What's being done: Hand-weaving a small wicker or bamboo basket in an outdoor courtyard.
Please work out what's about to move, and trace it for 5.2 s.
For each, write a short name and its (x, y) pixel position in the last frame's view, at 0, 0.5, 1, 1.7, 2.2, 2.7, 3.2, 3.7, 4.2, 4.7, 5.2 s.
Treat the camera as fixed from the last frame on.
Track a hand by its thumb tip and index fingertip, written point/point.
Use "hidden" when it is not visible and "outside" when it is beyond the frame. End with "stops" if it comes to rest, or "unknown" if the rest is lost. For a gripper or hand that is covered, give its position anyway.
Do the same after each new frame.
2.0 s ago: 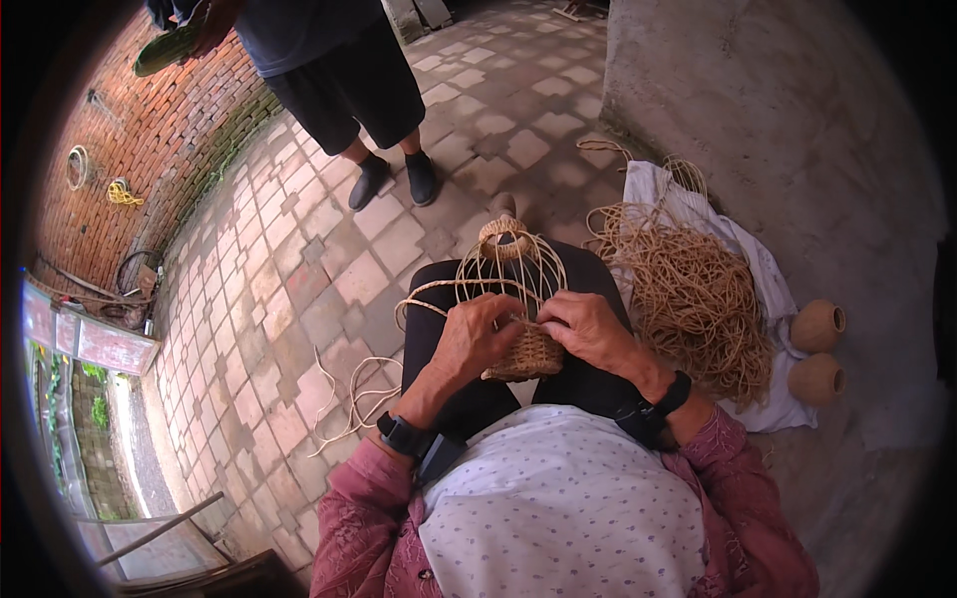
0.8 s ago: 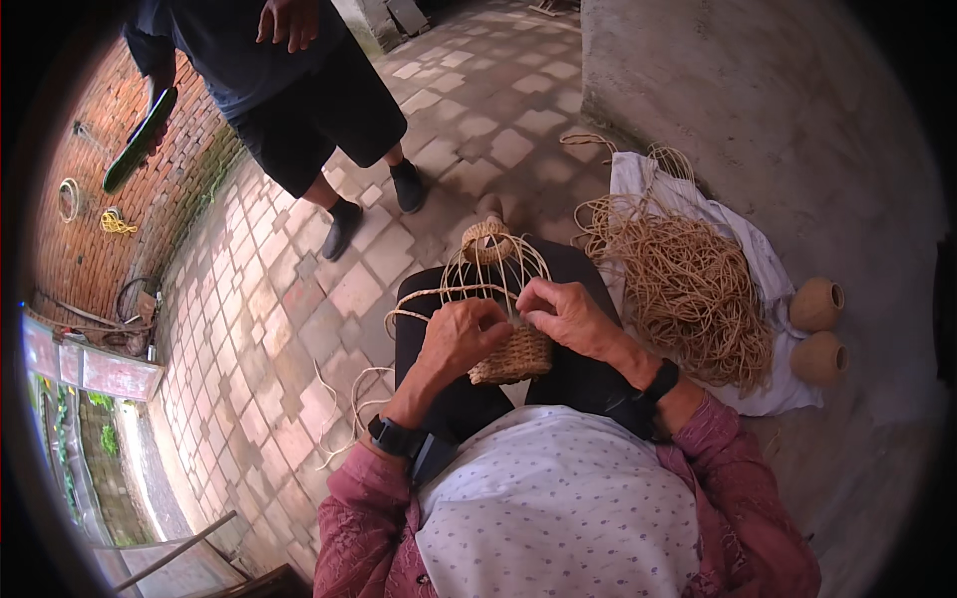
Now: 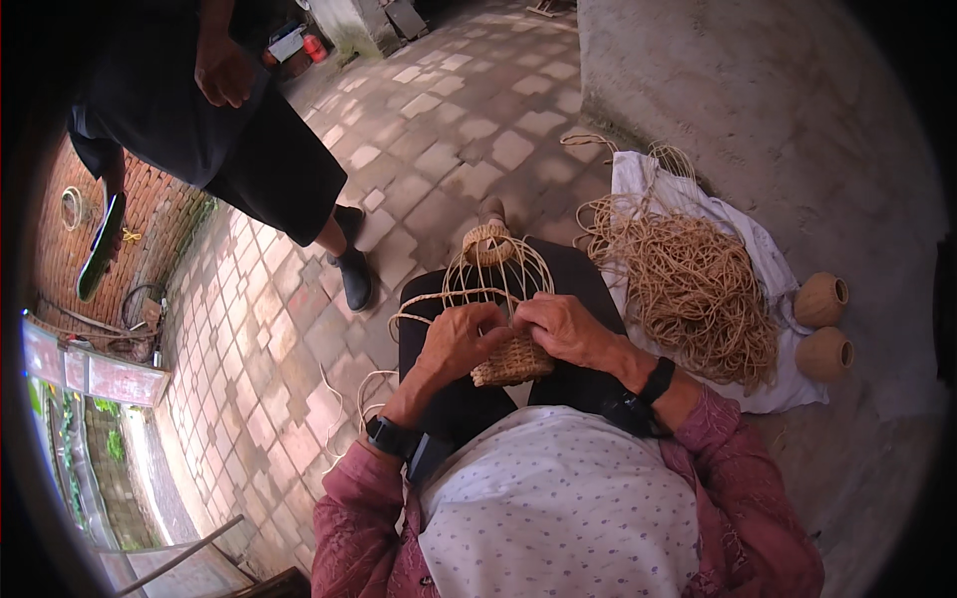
long tan weaving strand: (425, 296) (426, 296) (420, 296) (418, 303) (418, 306) (421, 308) (425, 326) (433, 333) (414, 322) (414, 299) (419, 296)
left hand: (504, 333)/(498, 329) (502, 330)/(496, 326) (502, 332)/(498, 329) (517, 337)/(520, 323) (464, 347)/(460, 341) (451, 339)/(454, 337) (442, 346)/(445, 342) (445, 353)/(441, 342) (457, 313)/(462, 318) (481, 317)/(480, 300) (494, 321)/(502, 301)
right hand: (537, 328)/(522, 324) (529, 332)/(521, 326) (520, 335)/(521, 331) (535, 332)/(539, 322) (546, 330)/(549, 322) (550, 329)/(555, 322) (556, 331)/(558, 323) (565, 328)/(567, 318) (569, 327)/(575, 317) (573, 326)/(576, 315) (524, 309)/(538, 277)

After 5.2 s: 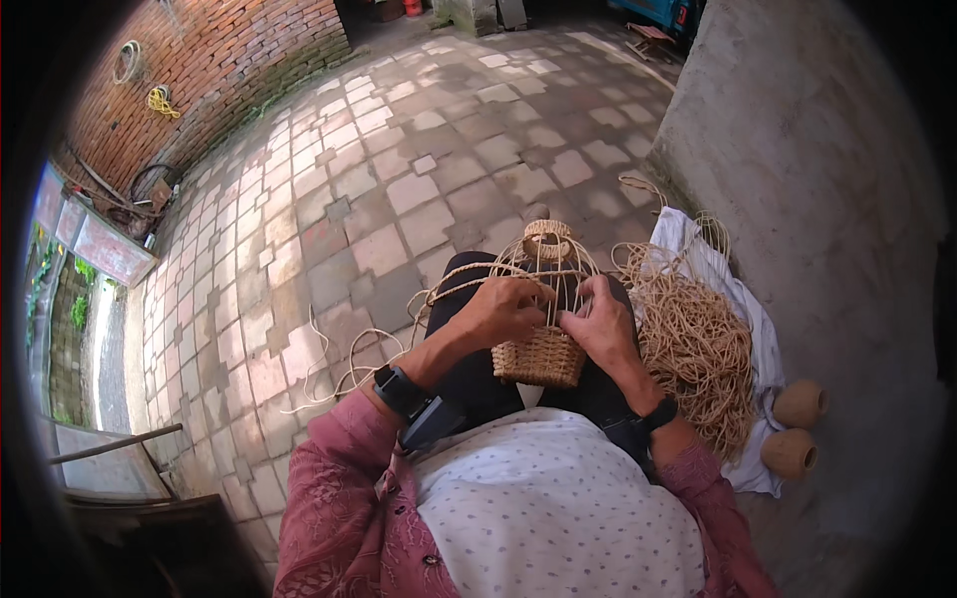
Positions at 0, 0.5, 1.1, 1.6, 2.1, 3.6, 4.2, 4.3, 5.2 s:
long tan weaving strand: (471, 269) (465, 278) (482, 277) (488, 276) (465, 282) (482, 271) (604, 297) (602, 298) (471, 295)
left hand: (539, 318)/(550, 302) (523, 306)/(522, 292) (527, 307)/(533, 301) (526, 306)/(528, 298) (499, 308)/(501, 310) (533, 321)/(540, 300) (519, 319)/(519, 310) (520, 319)/(519, 312) (410, 297)/(407, 272)
right hand: (565, 317)/(586, 292) (567, 319)/(575, 304) (561, 338)/(568, 333) (575, 339)/(567, 332) (557, 345)/(543, 335) (570, 291)/(572, 254) (701, 363)/(709, 369) (662, 358)/(664, 353) (580, 326)/(586, 331)

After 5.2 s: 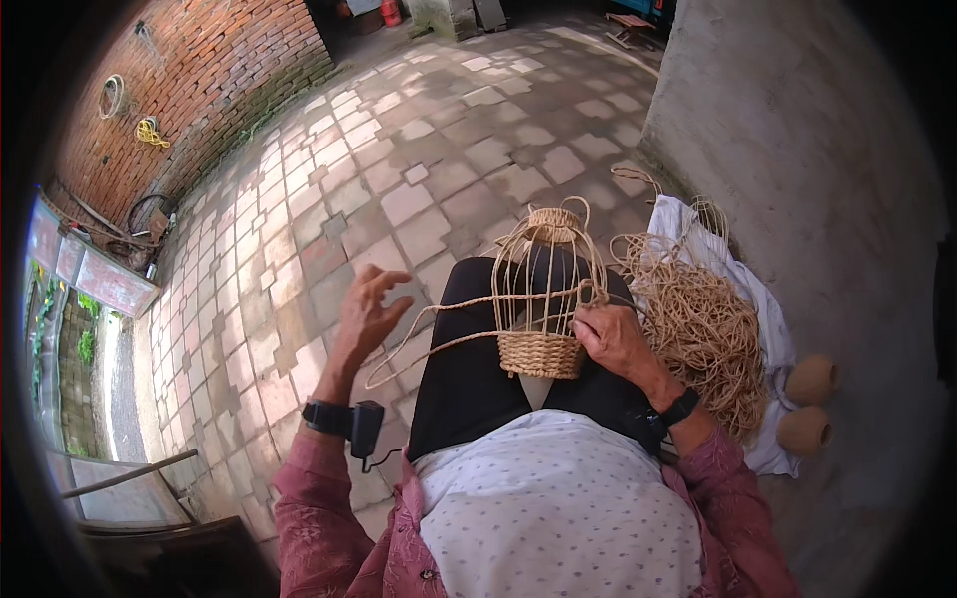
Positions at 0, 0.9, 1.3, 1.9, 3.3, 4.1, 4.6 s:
small partly woven wicker basket: (546, 296) (548, 284) (549, 284) (543, 290) (568, 290) (559, 288) (554, 287)
long tan weaving strand: (464, 303) (602, 297) (525, 301) (395, 346) (416, 383) (396, 395) (479, 369)
left hand: (404, 311)/(399, 286) (506, 309)/(504, 310) (511, 310)/(508, 312) (256, 359)/(252, 359) (298, 378)/(298, 375) (262, 376)/(260, 365) (509, 322)/(512, 324)
right hand: (576, 324)/(582, 328) (747, 277)/(747, 274) (584, 253)/(606, 216) (586, 276)/(591, 232) (609, 281)/(617, 239) (601, 276)/(608, 241) (598, 263)/(605, 242)

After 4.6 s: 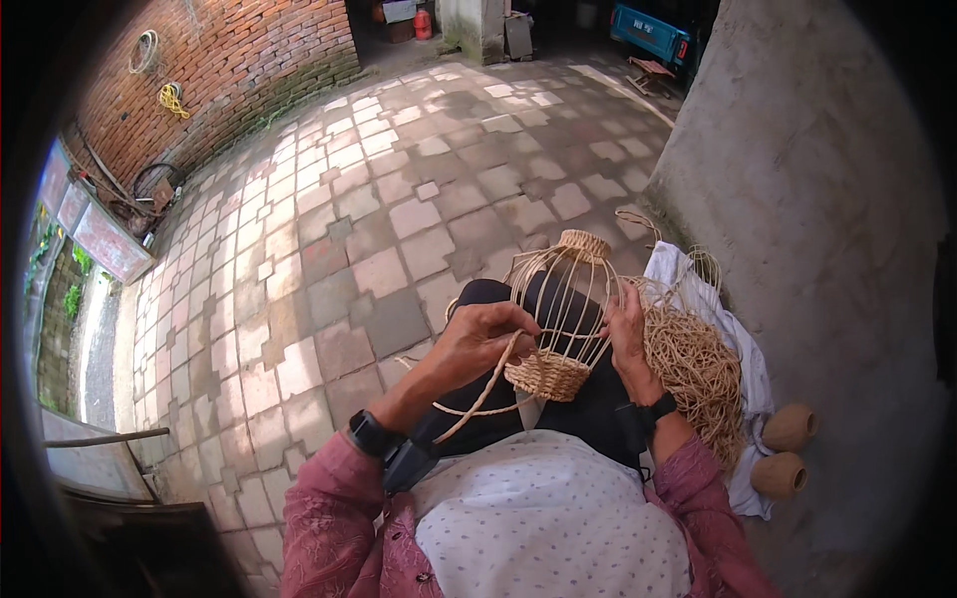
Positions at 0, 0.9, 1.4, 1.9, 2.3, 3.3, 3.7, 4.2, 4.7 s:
small partly woven wicker basket: (562, 317) (569, 330) (564, 329) (557, 330) (551, 331) (552, 327) (555, 327) (563, 329) (584, 334)
long tan weaving strand: (493, 381) (517, 406) (519, 406) (529, 408) (522, 417) (509, 354) (371, 347) (364, 347) (458, 402)
left hand: (528, 342)/(530, 344) (533, 339)/(536, 332) (537, 333)/(542, 330) (537, 340)/(542, 328) (527, 326)/(537, 321) (497, 352)/(480, 354) (235, 319)/(230, 326) (213, 312)/(211, 319) (440, 322)/(441, 329)
right hand: (607, 300)/(615, 281) (617, 315)/(613, 299) (623, 302)/(637, 280) (588, 313)/(603, 280) (584, 319)/(597, 277) (588, 325)/(592, 290) (594, 324)/(595, 294) (602, 334)/(599, 296) (635, 327)/(628, 300)

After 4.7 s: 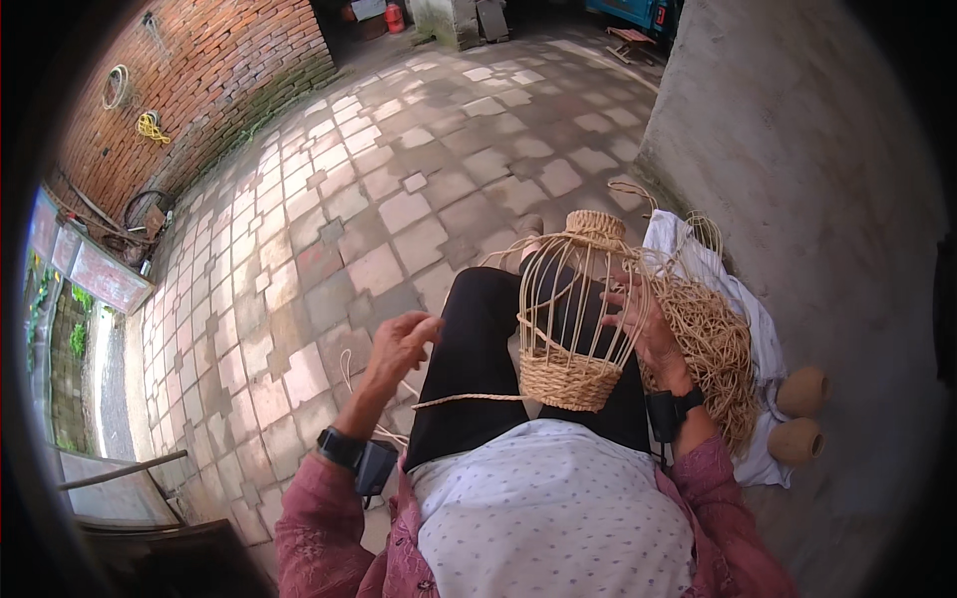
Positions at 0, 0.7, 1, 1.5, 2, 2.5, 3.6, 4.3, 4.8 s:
small partly woven wicker basket: (579, 314) (587, 315) (595, 319) (587, 318) (548, 314) (544, 312) (541, 310) (543, 302) (550, 305)
long tan weaving strand: (456, 398) (509, 310) (521, 291) (544, 282) (549, 276) (534, 282) (451, 343) (537, 315) (543, 307)
left hand: (428, 318)/(431, 326) (520, 331)/(512, 344) (530, 321)/(529, 325) (549, 316)/(550, 301) (539, 314)/(546, 302) (521, 314)/(526, 300) (272, 351)/(258, 348) (543, 355)/(541, 342) (514, 343)/(526, 329)
right hand: (631, 302)/(621, 273) (631, 316)/(629, 287) (630, 322)/(626, 289) (629, 321)/(621, 288) (584, 290)/(599, 257) (566, 294)/(590, 253) (560, 296)/(582, 256) (556, 361)/(558, 348) (580, 317)/(584, 302)

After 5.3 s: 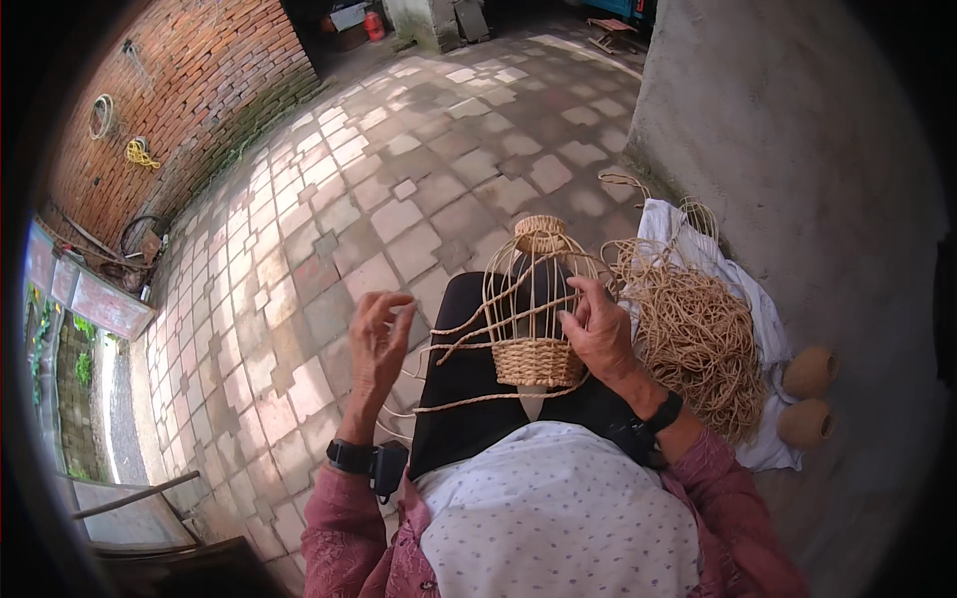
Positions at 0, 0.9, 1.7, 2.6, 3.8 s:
small partly woven wicker basket: (537, 305) (540, 306) (542, 306) (553, 308) (556, 311)
long tan weaving strand: (486, 329) (455, 344) (468, 276) (493, 338) (500, 278)
left hand: (409, 311)/(405, 299) (494, 346)/(497, 357) (497, 326)/(487, 305) (494, 344)/(493, 337) (514, 305)/(514, 297)
right hand: (564, 316)/(573, 286) (579, 274)/(583, 245) (593, 283)/(589, 258) (610, 280)/(600, 257) (614, 290)/(609, 264)

